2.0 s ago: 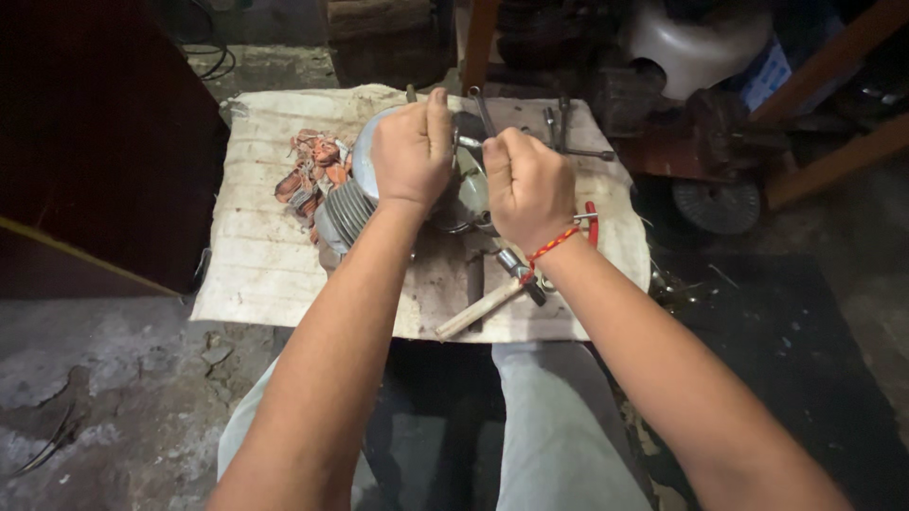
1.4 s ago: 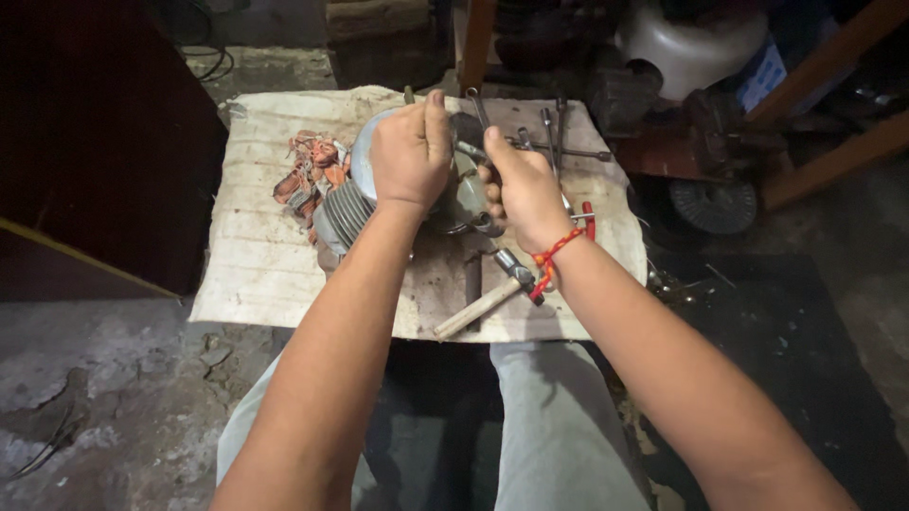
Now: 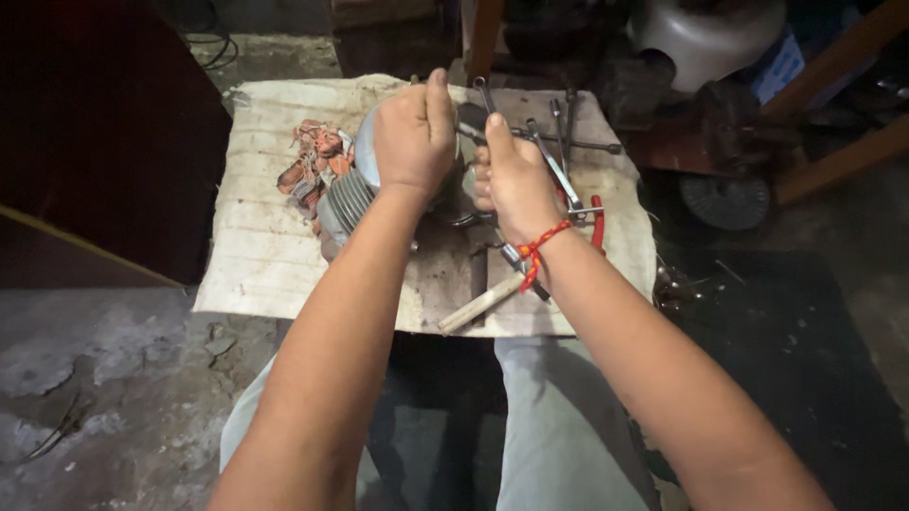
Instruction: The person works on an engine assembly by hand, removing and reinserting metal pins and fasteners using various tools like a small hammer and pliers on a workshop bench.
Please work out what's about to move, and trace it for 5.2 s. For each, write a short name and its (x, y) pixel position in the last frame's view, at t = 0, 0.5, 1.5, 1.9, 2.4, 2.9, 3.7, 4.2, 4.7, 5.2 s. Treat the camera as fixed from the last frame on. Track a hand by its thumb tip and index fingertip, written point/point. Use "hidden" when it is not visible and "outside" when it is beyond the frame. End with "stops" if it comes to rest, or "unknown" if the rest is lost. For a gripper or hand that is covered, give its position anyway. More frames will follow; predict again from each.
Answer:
left hand: (442, 72)/(442, 115) (431, 65)/(434, 105) stops
right hand: (494, 113)/(484, 155) (493, 121)/(484, 143) (495, 142)/(490, 129) (489, 145)/(496, 131) (501, 132)/(481, 139) (499, 127)/(481, 146) (485, 140)/(481, 133) (493, 138)/(479, 143) (498, 138)/(481, 149) (486, 143)/(479, 144)

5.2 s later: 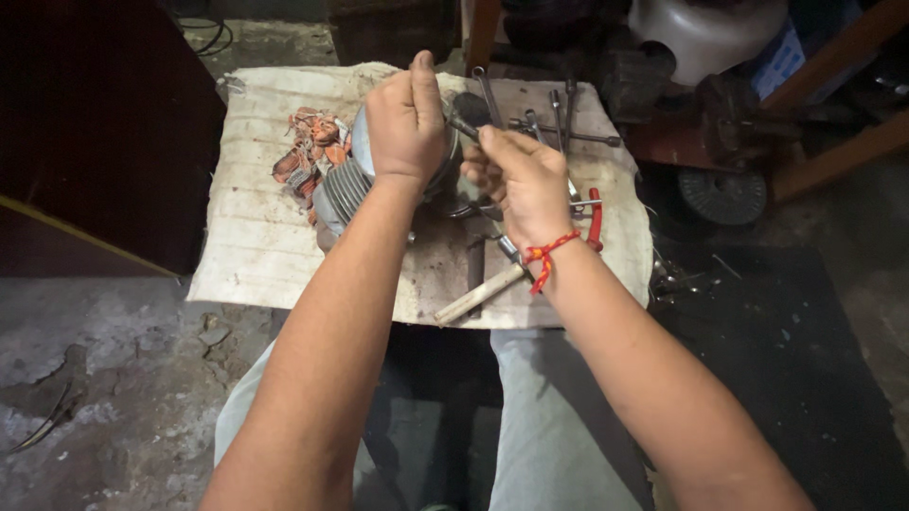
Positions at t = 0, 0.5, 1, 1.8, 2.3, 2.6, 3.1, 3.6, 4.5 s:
right hand: (486, 133)/(479, 135) (485, 141)/(480, 130) (487, 145)/(487, 128) (502, 131)/(482, 142) (498, 143)/(490, 138) (495, 142)/(493, 140) (537, 165)/(512, 147) (529, 164)/(517, 131) (478, 146)/(491, 126)

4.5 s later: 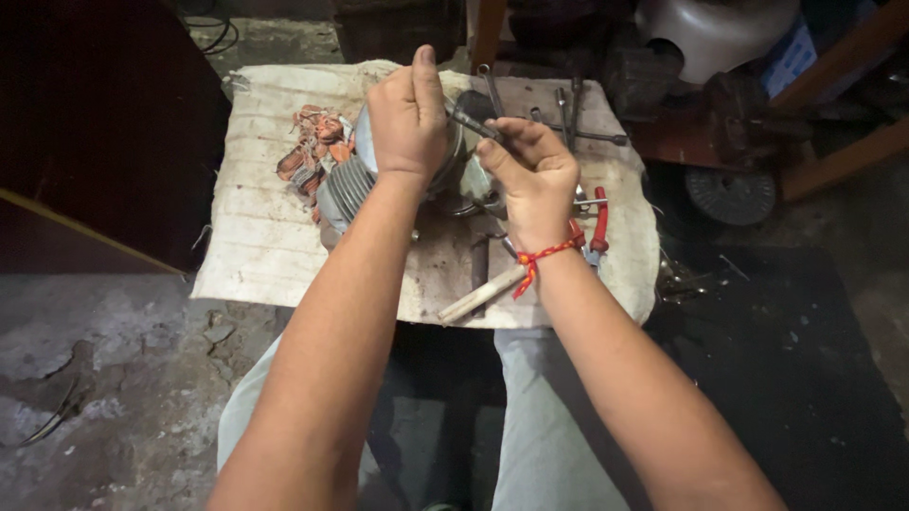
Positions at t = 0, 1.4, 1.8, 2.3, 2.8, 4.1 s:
right hand: (483, 145)/(496, 125) (511, 112)/(499, 140) (510, 116)/(500, 136) (493, 151)/(493, 134) (493, 151)/(502, 122) (501, 144)/(491, 139)

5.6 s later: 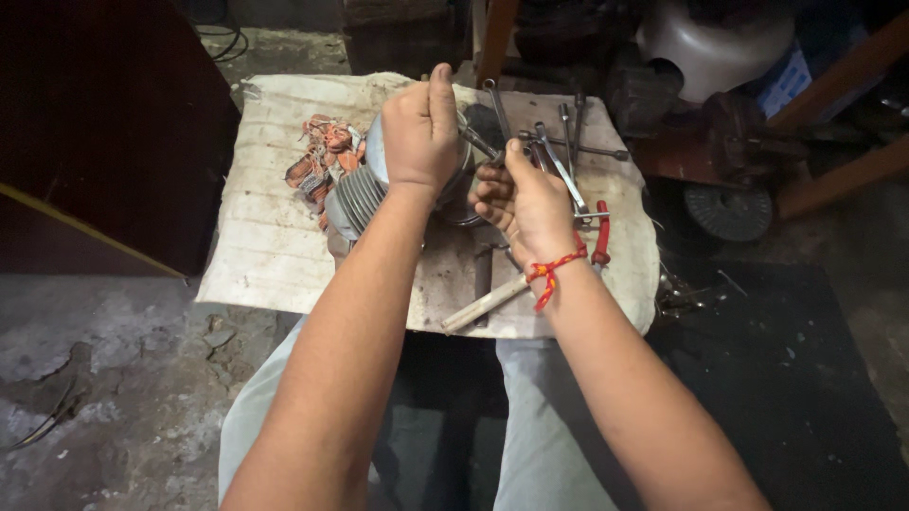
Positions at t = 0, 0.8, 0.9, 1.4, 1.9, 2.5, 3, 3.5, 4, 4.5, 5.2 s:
finned metal engine assembly: (406, 179) (406, 180) (407, 179) (407, 178) (409, 178) (408, 178) (408, 178) (418, 179) (426, 177) stops
long steel pin: (481, 145) (481, 141) (481, 143) (478, 139) (480, 143) (478, 139) (475, 142) (484, 150) (502, 169) (499, 168) (494, 166)
small dark bolt: hidden hidden hidden hidden hidden hidden (500, 235) (517, 233) (520, 229) (519, 231) (459, 277)
left hand: (445, 70)/(442, 112) (435, 69)/(437, 110) (435, 67)/(437, 112) (441, 69)/(440, 109) (437, 68)/(441, 109) (434, 67)/(438, 111) (437, 67)/(440, 111) (448, 75)/(449, 119) (507, 124)/(484, 139) (521, 146)/(485, 153) (502, 106)/(478, 130)
right hand: (516, 142)/(488, 172) (506, 148)/(488, 173) (512, 146)/(495, 162) (499, 151)/(500, 151) (509, 137)/(488, 177) (490, 162)/(496, 139) (566, 179)/(568, 170) (521, 223)/(519, 213) (519, 224)/(519, 216) (520, 225)/(518, 219) (459, 281)/(456, 269)

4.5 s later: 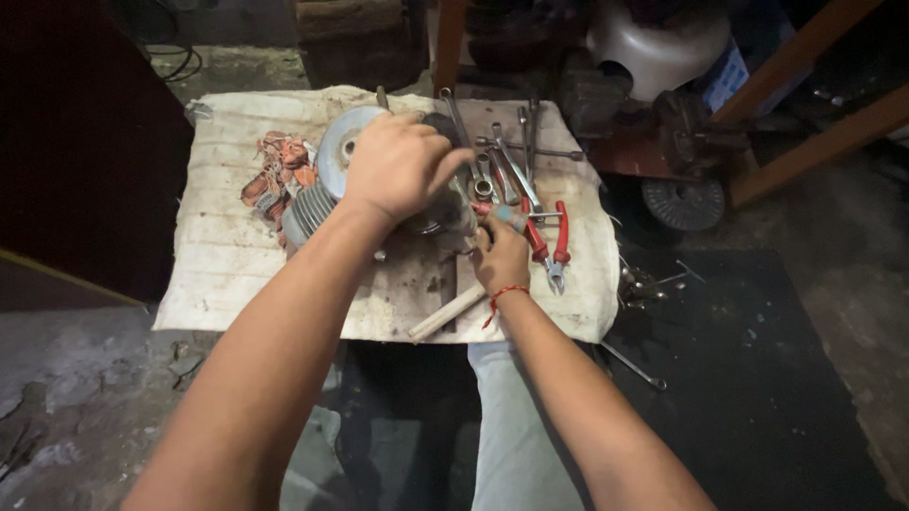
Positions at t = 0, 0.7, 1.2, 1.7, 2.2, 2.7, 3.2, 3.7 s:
finned metal engine assembly: (375, 190) (376, 186) (377, 185) (374, 188) (373, 188) (375, 187) (380, 168) (380, 170)
small dark bolt: (480, 236) (421, 286) (458, 204) (462, 210) (461, 212) (461, 206) (439, 142) (451, 153)
left hand: (469, 153)/(435, 162) (446, 116)/(427, 140) (445, 116)/(432, 133) (451, 124)/(432, 139) (470, 156)/(434, 160) (467, 148)/(432, 153) (426, 82)/(407, 105) (439, 157)/(414, 144)
right hand: (481, 230)/(480, 223) (423, 289)/(419, 278) (461, 234)/(452, 213) (449, 226)/(461, 193) (449, 226)/(462, 199) (449, 219)/(461, 191) (429, 163)/(442, 130) (438, 166)/(452, 139)

